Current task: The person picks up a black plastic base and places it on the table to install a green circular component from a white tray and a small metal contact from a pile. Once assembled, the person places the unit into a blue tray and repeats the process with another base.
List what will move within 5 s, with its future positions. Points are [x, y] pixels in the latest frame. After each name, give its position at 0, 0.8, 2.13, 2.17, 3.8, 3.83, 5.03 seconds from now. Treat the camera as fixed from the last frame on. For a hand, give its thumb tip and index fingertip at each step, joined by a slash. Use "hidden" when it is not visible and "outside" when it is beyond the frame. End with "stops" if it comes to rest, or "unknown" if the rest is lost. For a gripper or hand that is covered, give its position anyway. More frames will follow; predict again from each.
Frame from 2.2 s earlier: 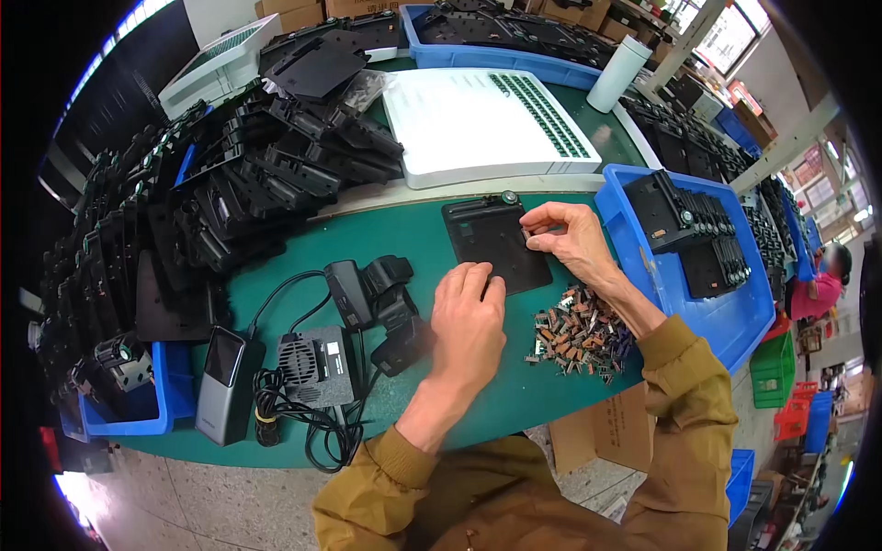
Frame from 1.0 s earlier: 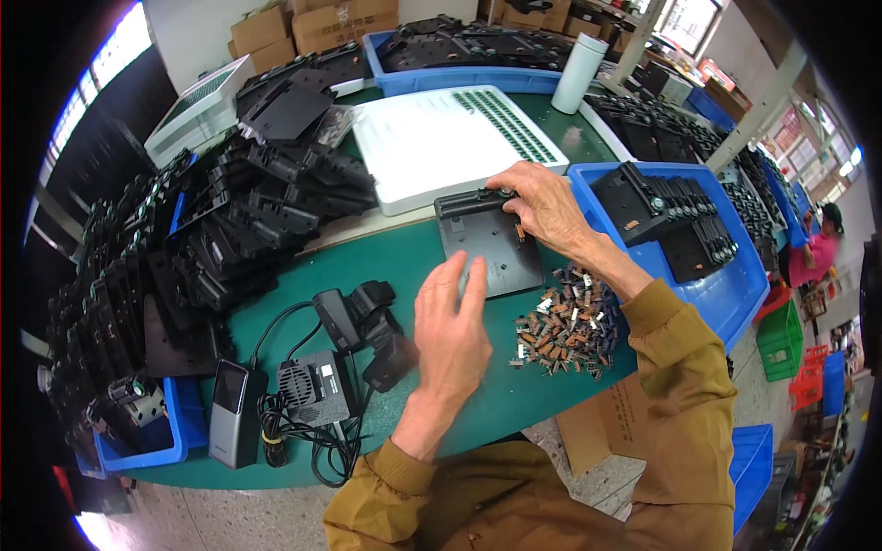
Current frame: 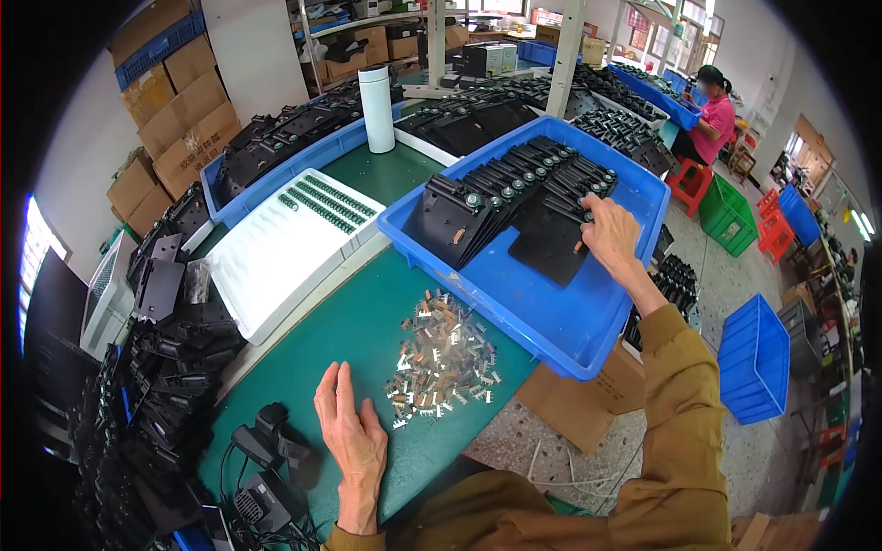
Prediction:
black plastic base: [554, 240] [542, 229] [535, 230] stops
black plastic base: [160, 284] [160, 284] [160, 284] [160, 284] [334, 341] [335, 341] [344, 346]
small metal contact: [577, 247] [557, 236] hidden hidden hidden hidden hidden
left hand: [360, 409]/[343, 365] [361, 410]/[345, 371] [411, 404]/[389, 370] [413, 405]/[391, 369] [355, 403]/[301, 372] [354, 402]/[302, 371] [371, 409]/[357, 388]
right hand: [592, 225]/[587, 207] [570, 218]/[575, 202] [222, 310]/[220, 295] [216, 306]/[214, 289] [372, 388]/[371, 388] [370, 389]/[368, 389] [309, 199]/[304, 200]

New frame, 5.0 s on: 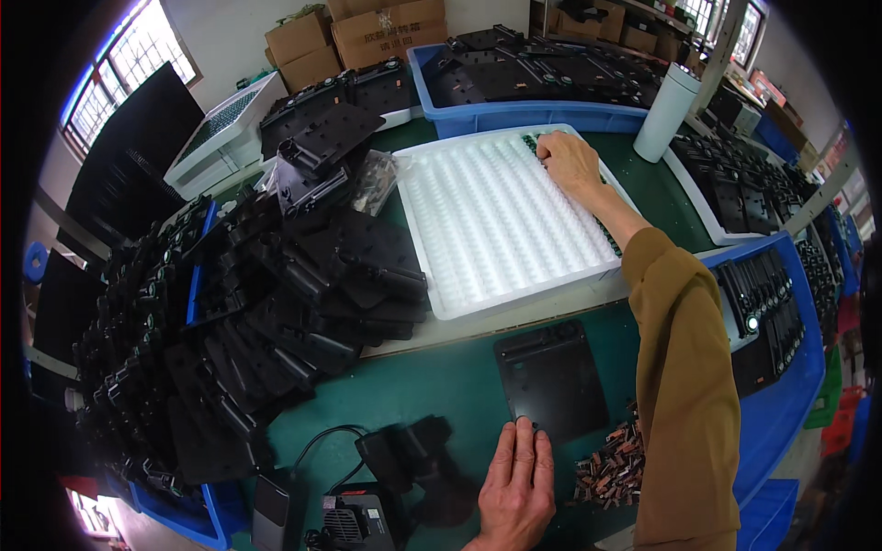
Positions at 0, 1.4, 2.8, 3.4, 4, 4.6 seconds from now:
right hand: [551, 158]/[544, 156] [572, 321]/[567, 306] [575, 316]/[567, 305] [575, 318]/[565, 305] [570, 321]/[562, 307] [591, 315]/[580, 306]

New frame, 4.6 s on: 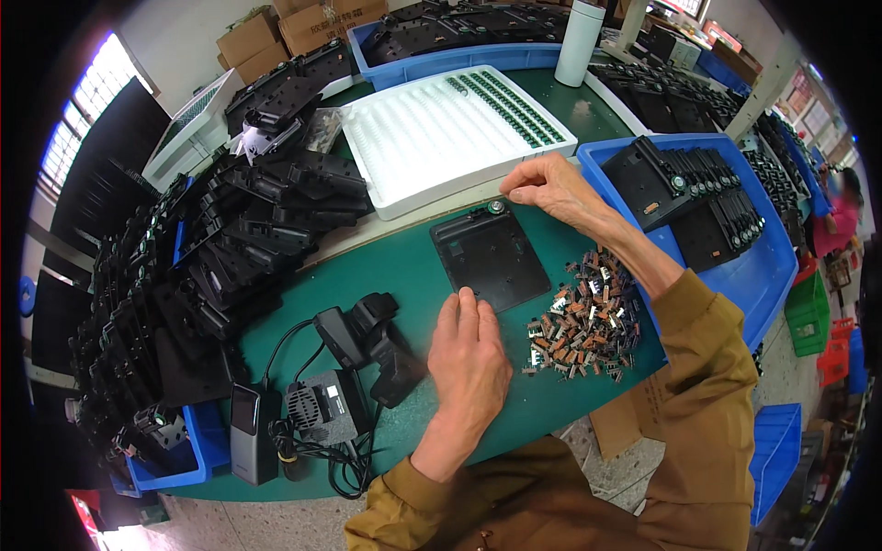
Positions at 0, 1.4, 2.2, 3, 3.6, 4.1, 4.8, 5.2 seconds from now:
black plastic base: [489, 258] [489, 258] [489, 258] [489, 258] [489, 258] [490, 256] [689, 206] [733, 259]
small metal contact: hidden [523, 286] [519, 235] [520, 241] [520, 242] [521, 241] [703, 212] [741, 276]
left hand: [487, 330]/[482, 303] [479, 328]/[479, 303] [489, 348]/[480, 303] [489, 349]/[481, 304] [488, 345]/[481, 302] [485, 336]/[484, 304] [473, 331]/[466, 271] [472, 338]/[476, 279]
right hand: [513, 198]/[504, 194] [532, 287]/[522, 281] [522, 236]/[520, 227] [526, 246]/[523, 232] [529, 242]/[526, 234] [505, 218]/[486, 198] [710, 183]/[706, 149] [755, 258]/[759, 236]

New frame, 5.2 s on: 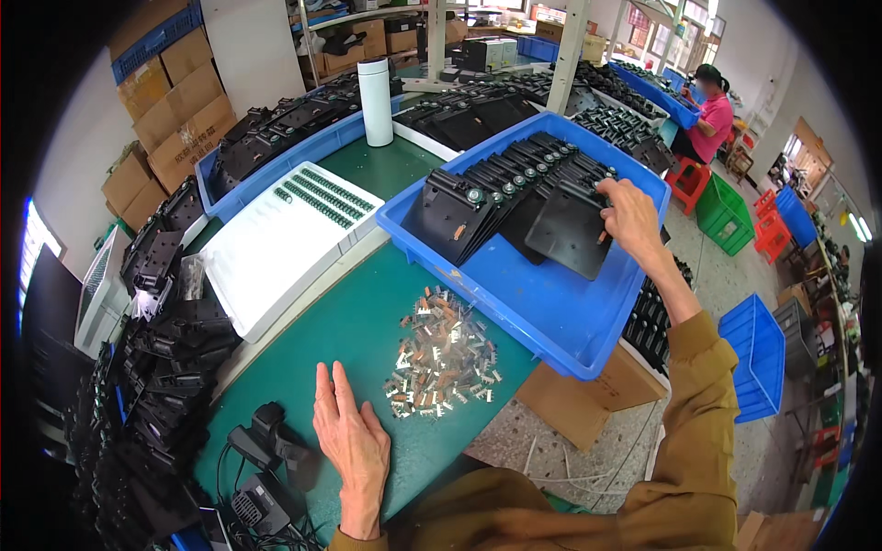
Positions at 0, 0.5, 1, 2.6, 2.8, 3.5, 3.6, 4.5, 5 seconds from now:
black plastic base: [572, 230] [542, 231] [539, 230] [528, 240] stops
small metal contact: [602, 236] [566, 242] [563, 239] [544, 251] [547, 247] hidden hidden hidden hidden
left hand: [358, 412]/[334, 365] [361, 411]/[334, 369] [362, 413]/[337, 371] [366, 414]/[344, 375] [365, 415]/[344, 374] [369, 416]/[348, 377] [384, 407]/[365, 368] [412, 411]/[390, 380] [414, 410]/[386, 375]
right hand: [610, 211]/[604, 188] [577, 222]/[577, 208] [577, 214]/[575, 202] [564, 252]/[573, 216] [565, 248]/[574, 213] [583, 227]/[576, 221] [557, 238]/[547, 249] [184, 232]/[206, 208] [185, 239]/[186, 234]

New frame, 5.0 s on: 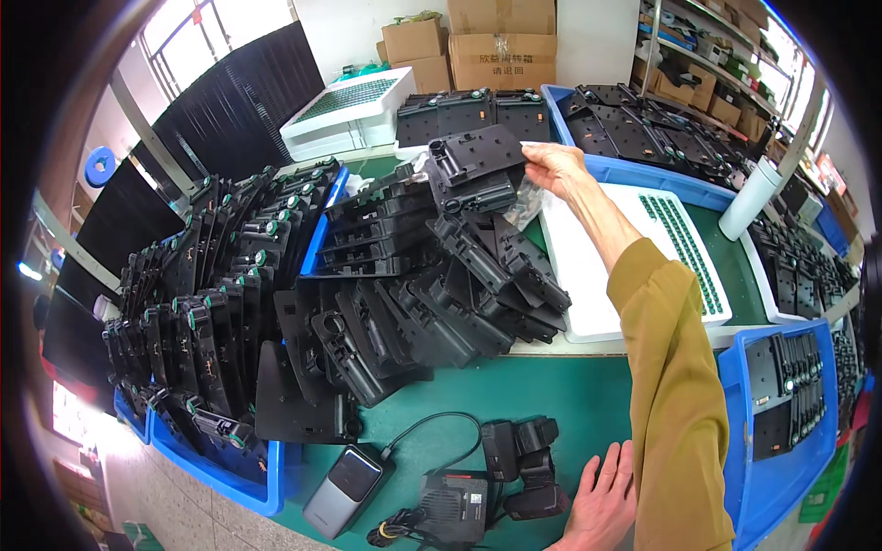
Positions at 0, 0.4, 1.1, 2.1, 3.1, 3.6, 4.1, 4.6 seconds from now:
black plastic base: [478, 154] [545, 123] [661, 411] [638, 399] stops
green circular component: hidden hidden hidden hidden [674, 205] [669, 349] [657, 349] [659, 352]
left hand: [636, 503]/[643, 461] [620, 496]/[637, 459] [605, 470]/[623, 421] [599, 477]/[621, 438] [603, 487]/[622, 450] [601, 473]/[619, 441] [601, 460]/[619, 440] [602, 458]/[620, 440]
right hand: [522, 150]/[526, 146] [586, 154]/[585, 148] [648, 445]/[655, 450] [689, 255]/[682, 245] [674, 213]/[672, 204] [664, 353]/[661, 339] stops

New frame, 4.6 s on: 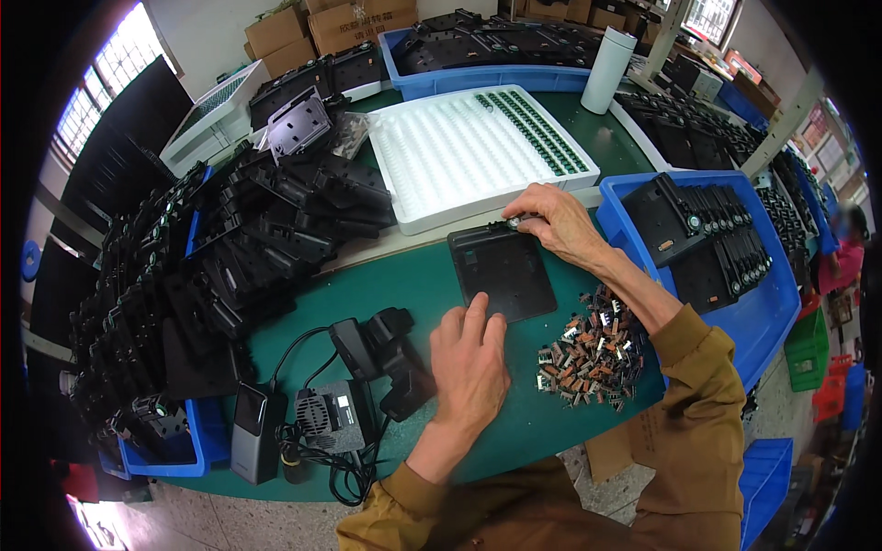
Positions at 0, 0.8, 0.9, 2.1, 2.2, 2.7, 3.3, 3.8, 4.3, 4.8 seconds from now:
small metal contact: hidden hidden hidden hidden hidden [543, 322] [533, 301] [538, 258] stops
right hand: [523, 225]/[515, 217] [521, 225]/[516, 214] [522, 224]/[517, 214] [543, 347]/[533, 338] [544, 348]/[533, 342] [537, 311]/[535, 315] [540, 308]/[531, 293] [541, 264]/[536, 253] [543, 272]/[537, 255] [526, 233]/[511, 202]

